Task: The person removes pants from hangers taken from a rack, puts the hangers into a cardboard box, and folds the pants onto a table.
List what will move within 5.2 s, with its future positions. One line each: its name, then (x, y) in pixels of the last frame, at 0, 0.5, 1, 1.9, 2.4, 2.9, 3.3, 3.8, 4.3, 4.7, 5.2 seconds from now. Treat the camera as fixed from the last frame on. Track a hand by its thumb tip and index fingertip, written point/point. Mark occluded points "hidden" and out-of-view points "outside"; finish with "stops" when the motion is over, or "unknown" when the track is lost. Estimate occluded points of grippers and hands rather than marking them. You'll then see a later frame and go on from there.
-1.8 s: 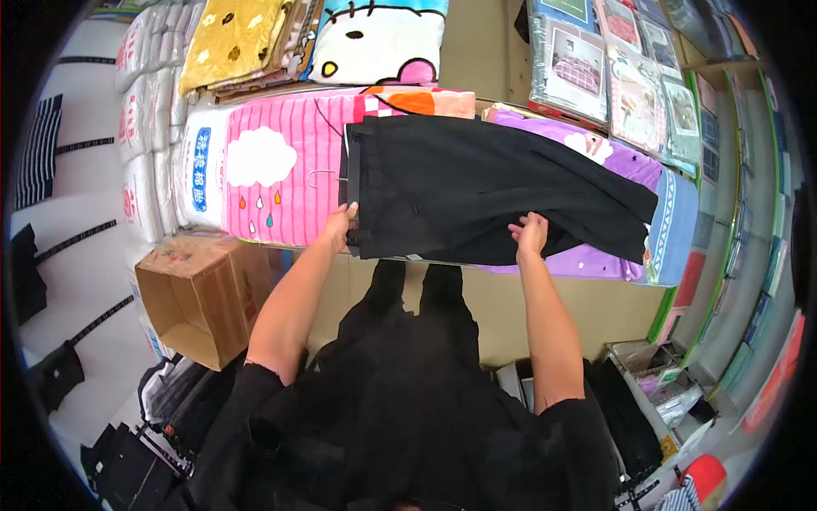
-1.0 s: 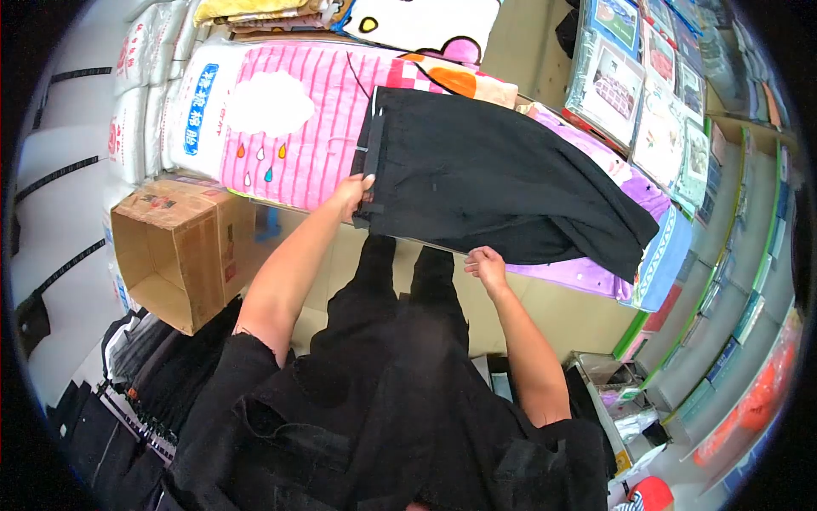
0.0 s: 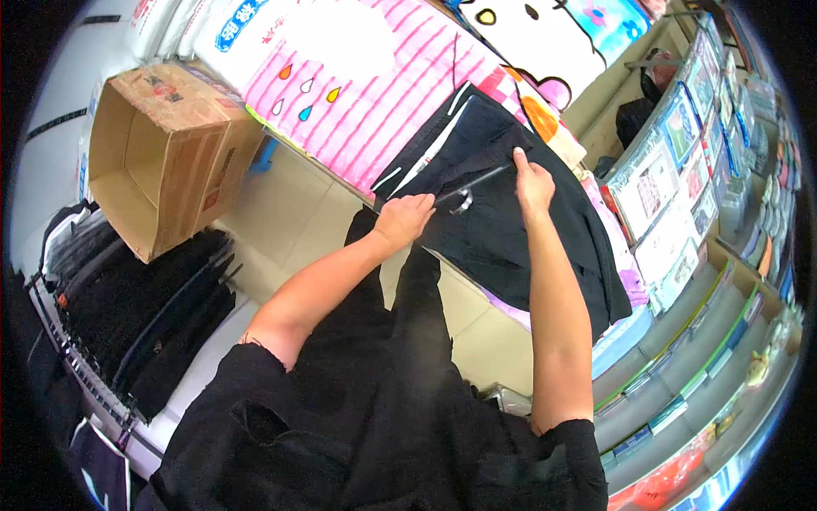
black pants with paper tags: (508, 224) (510, 235) (524, 246) (502, 235) (500, 233) (499, 219) (520, 197) stops
black clip hanger: (470, 187) (473, 203) (506, 233) (461, 194) (457, 188) (456, 193) (421, 220) (415, 311) (263, 357) (178, 361) (127, 283)
left hand: (433, 212)/(431, 199) (398, 204)/(391, 205) (419, 180)/(430, 179) (382, 190)/(374, 171) (406, 218)/(389, 206) (404, 236)/(385, 230) (368, 243)/(355, 212) (355, 314)/(351, 293) (252, 376)/(251, 365) (177, 376)/(186, 370) (130, 318)/(137, 313)
right hand: (517, 150)/(518, 179) (535, 172)/(528, 188) (575, 211)/(566, 222) (523, 169)/(523, 192) (513, 160)/(523, 185) (516, 157)/(521, 182) (498, 207)/(499, 239) (505, 330)/(495, 351) (307, 388)/(302, 373) (191, 372)/(163, 362) (130, 296)/(119, 282)

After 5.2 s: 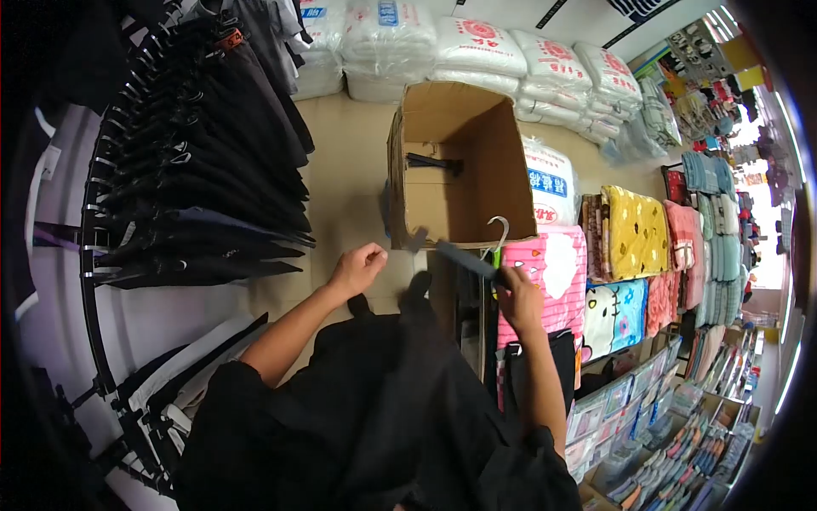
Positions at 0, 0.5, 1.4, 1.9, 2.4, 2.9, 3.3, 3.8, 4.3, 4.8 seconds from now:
black clip hanger: (475, 263) (459, 174) (438, 163) stops
black pants with white waist stripe: hidden hidden hidden (182, 278) (182, 278) (177, 290) (172, 295) (281, 285) (443, 386) (502, 463)
black clip hanger: hidden hidden hidden hidden (108, 308) (112, 295) (110, 315) (219, 299) (464, 452) (539, 501)
left hand: (386, 255)/(383, 257) (409, 221)/(399, 225) (414, 215)/(403, 222) (328, 275)/(325, 275) (265, 324)/(264, 322) (257, 368)/(256, 365) (226, 364)/(218, 359) (191, 335)/(159, 313) (412, 432)/(432, 420) (520, 484)/(529, 477)
right hand: (499, 288)/(503, 270) (475, 184)/(476, 177) (441, 171)/(441, 168) (443, 200)/(443, 198) (159, 299)/(148, 286) (133, 284)/(141, 268) (140, 300)/(150, 285) (288, 314)/(291, 293) (482, 441)/(493, 432) (531, 502)/(541, 500)

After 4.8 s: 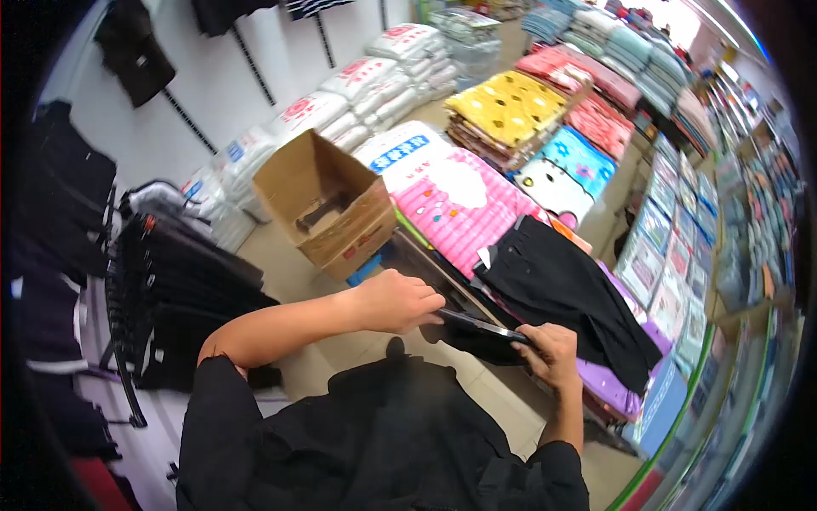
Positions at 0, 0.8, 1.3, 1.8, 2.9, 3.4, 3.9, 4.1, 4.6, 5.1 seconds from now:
black pants with white waist stripe: (479, 342) (610, 458) (594, 396) (574, 374) (580, 319) (575, 302) (583, 280) (564, 296) (562, 293) (557, 299)
black clip hanger: (479, 324) (660, 457) (643, 371) (607, 343) (563, 240) (543, 230) (566, 211) (527, 230) (521, 231) (539, 236)
left hand: (433, 321)/(432, 305) (630, 430)/(634, 415) (599, 365)/(602, 354) (570, 318)/(579, 312) (552, 250)/(549, 257) (534, 238)/(533, 246) (557, 221)/(553, 229) (519, 240)/(511, 245) (515, 245)/(509, 244) (521, 256)/(522, 246)
right hand: (515, 347)/(523, 333) (519, 436)/(524, 431) (604, 465)/(612, 442) (615, 398)/(613, 383) (604, 327)/(600, 332) (607, 322)/(597, 329) (582, 335)/(573, 338) (577, 332)/(570, 334) (561, 303)/(558, 305) (557, 222)/(560, 238)

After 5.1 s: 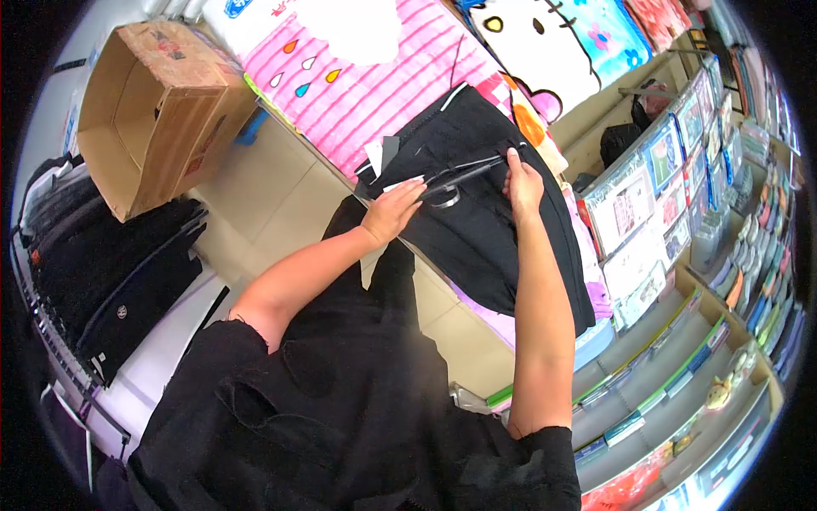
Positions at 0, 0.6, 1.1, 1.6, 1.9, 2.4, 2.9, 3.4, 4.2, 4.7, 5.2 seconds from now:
black pants with white waist stripe: (485, 230) (488, 223) (480, 209) (502, 215) (502, 215) (502, 215) (502, 215) (502, 215) (502, 215) hidden hidden
black clip hanger: (462, 176) (455, 180) (432, 178) (433, 184) (431, 202) (412, 280) (317, 362) (158, 366) (75, 232) (138, 119) (164, 94)
left hand: (418, 204)/(425, 185) (413, 201)/(421, 182) (380, 197)/(369, 182) (380, 201)/(369, 192) (365, 216)/(354, 208) (354, 279)/(363, 253) (284, 375)/(280, 356) (162, 360)/(167, 352) (103, 300)/(104, 295) (103, 228)/(104, 231) (110, 211)/(109, 218)
right hand: (513, 149)/(507, 177) (510, 153)/(509, 180) (497, 157)/(497, 192) (500, 167)/(496, 196) (503, 196)/(495, 221) (490, 308)/(469, 323) (404, 356)/(393, 349) (186, 379)/(159, 373) (93, 238)/(86, 222) (148, 110)/(150, 104) (171, 80)/(176, 79)

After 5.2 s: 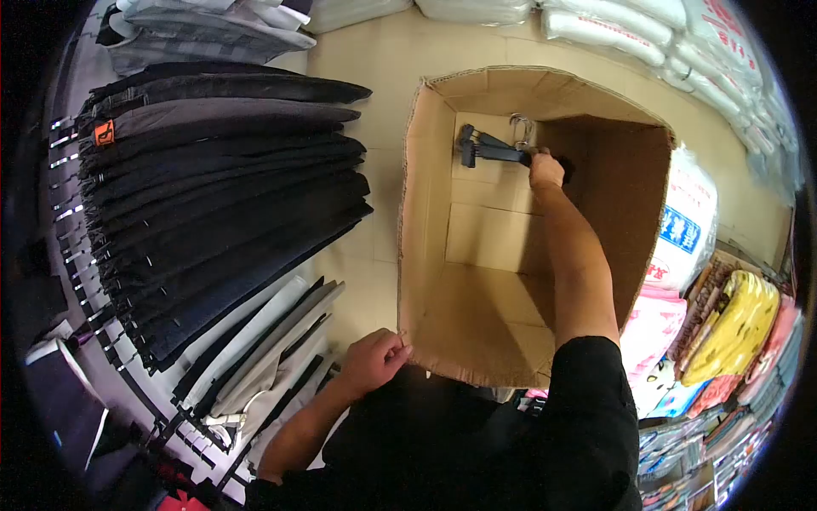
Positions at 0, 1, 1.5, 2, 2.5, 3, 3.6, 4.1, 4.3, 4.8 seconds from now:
black clip hanger: (511, 153) (514, 173) stops
left hand: (409, 350)/(396, 349) (283, 381)/(278, 375) (279, 378)/(277, 374) (278, 385)/(276, 379) stops

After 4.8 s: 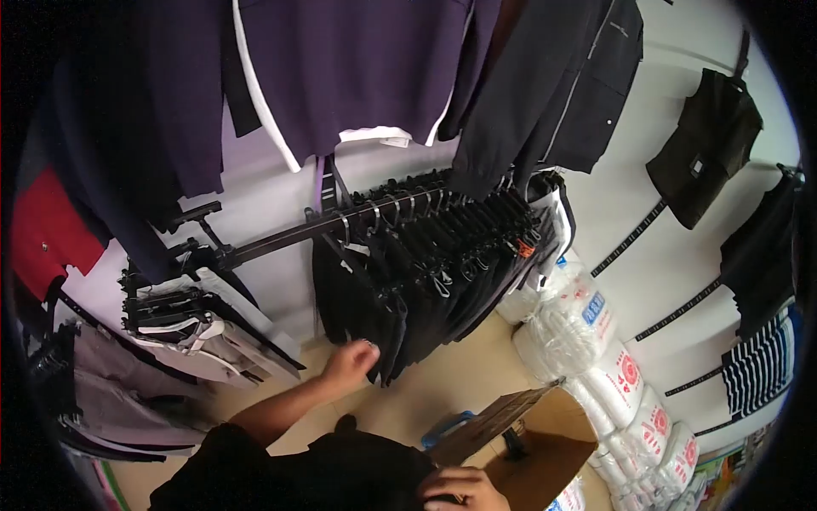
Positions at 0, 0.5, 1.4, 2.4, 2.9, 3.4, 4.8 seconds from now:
black pants with small white logo: (347, 307) (364, 315) (353, 332) outside outside hidden hidden
black clip hanger: (351, 263) (354, 260) (359, 321) outside hidden hidden hidden
left hand: (378, 353)/(367, 360) (357, 257)/(361, 258) (367, 331)/(379, 329) outside outside unknown
right hand: (426, 507)/(427, 496) (468, 454)/(471, 467) (432, 413)/(441, 400) outside unknown

